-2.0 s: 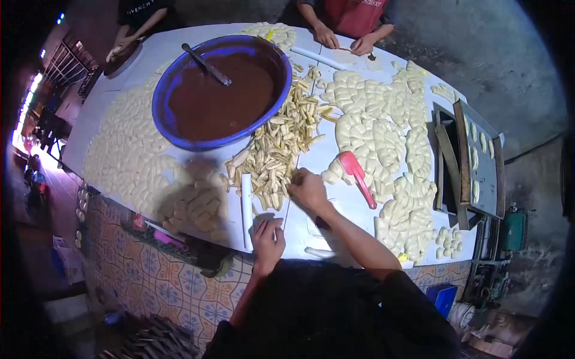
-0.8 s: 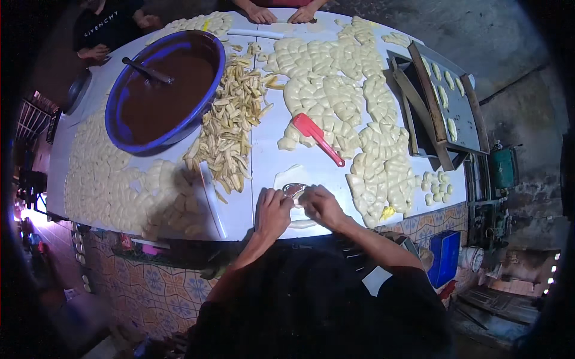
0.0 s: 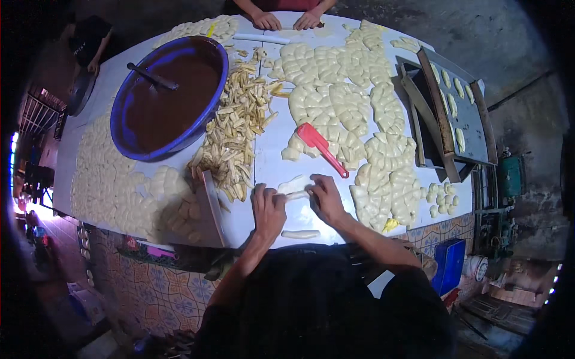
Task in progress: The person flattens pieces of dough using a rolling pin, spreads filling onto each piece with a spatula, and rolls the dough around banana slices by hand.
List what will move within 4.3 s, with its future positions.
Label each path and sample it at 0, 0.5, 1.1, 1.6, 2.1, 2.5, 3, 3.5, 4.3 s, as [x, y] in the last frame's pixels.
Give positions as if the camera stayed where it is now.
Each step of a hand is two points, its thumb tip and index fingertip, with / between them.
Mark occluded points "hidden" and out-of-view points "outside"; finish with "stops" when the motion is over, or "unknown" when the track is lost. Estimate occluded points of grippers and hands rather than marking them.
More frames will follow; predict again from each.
rolled dough log: [300, 234] [300, 234] [303, 238] [293, 234] [443, 157] [466, 144] [472, 147] stops
piece of dough: [295, 189] [291, 179] [303, 231] [292, 228] [442, 156] [465, 144] [476, 146] stops
left hand: [283, 200]/[282, 193] [282, 165]/[264, 145] [288, 236]/[294, 219] [284, 234]/[284, 216] [295, 191]/[294, 177] [305, 190]/[303, 176] [285, 203]/[285, 188] [273, 206]/[277, 193] [260, 214]/[263, 204]
right hand: [312, 191]/[310, 184] [300, 170]/[308, 151] [321, 235]/[308, 222] [300, 238]/[291, 221] [446, 162]/[442, 153] [470, 141]/[471, 138] [455, 193]/[462, 178] [370, 246]/[384, 229] [292, 200]/[308, 176]

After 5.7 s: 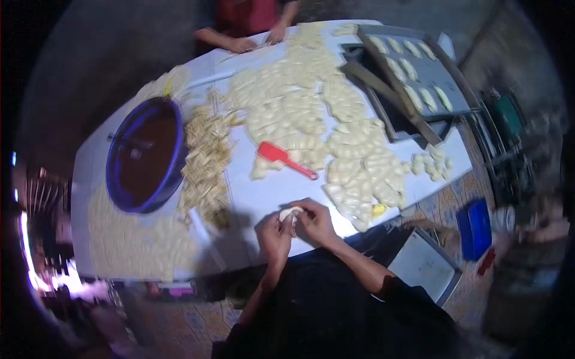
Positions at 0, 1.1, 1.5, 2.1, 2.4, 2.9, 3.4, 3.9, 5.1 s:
white rolling pin: [205, 237] [204, 241] [277, 226] [280, 211] [273, 191] [232, 228] [217, 240] [220, 242] [220, 246]
red spatula: [287, 160] [287, 160] [287, 160] [287, 160] [287, 160] [285, 153] [173, 149] [165, 159] [312, 219]
piece of dough: [290, 214] [285, 216] [275, 220] stops
left hand: [291, 216]/[292, 215] [220, 252]/[202, 245] [263, 234]/[266, 221] [266, 200]/[250, 184] [259, 163]/[238, 148] [247, 229]/[231, 210] [228, 237]/[210, 230] [231, 240]/[214, 234] [222, 240]/[207, 232]
right hand: [297, 211]/[291, 205] [300, 226]/[292, 208] [301, 225]/[291, 210] [291, 199]/[286, 189] [288, 167]/[286, 154] [283, 156]/[283, 147] [172, 165]/[172, 165] [163, 172]/[165, 171] [317, 222]/[301, 213]

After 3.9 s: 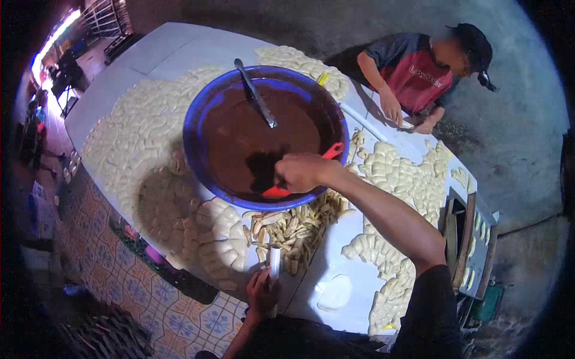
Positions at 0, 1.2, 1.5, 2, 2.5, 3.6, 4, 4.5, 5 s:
red spatula: [304, 173] [352, 308] [366, 247] stops
piece of dough: [335, 293] [335, 293] [335, 293] [335, 293] [335, 293] [336, 289] [334, 287] [337, 282] [344, 270]
banana slice: hidden hidden hidden [309, 256] [338, 281] [329, 297] hidden hidden hidden
left hand: [279, 279]/[270, 265] [268, 270]/[263, 256] [274, 272]/[263, 255] [276, 272]/[270, 258] [316, 283]/[322, 274] [321, 296]/[323, 295] [322, 297]/[332, 287] [336, 270]/[331, 247] [340, 252]/[333, 230]
right hand: [287, 180]/[286, 178] [355, 314]/[350, 300] [356, 254]/[357, 242] [312, 258]/[318, 245] [338, 282]/[340, 275] [338, 302]/[337, 298] [334, 300]/[337, 293] [341, 274]/[357, 261] [354, 262]/[366, 250]

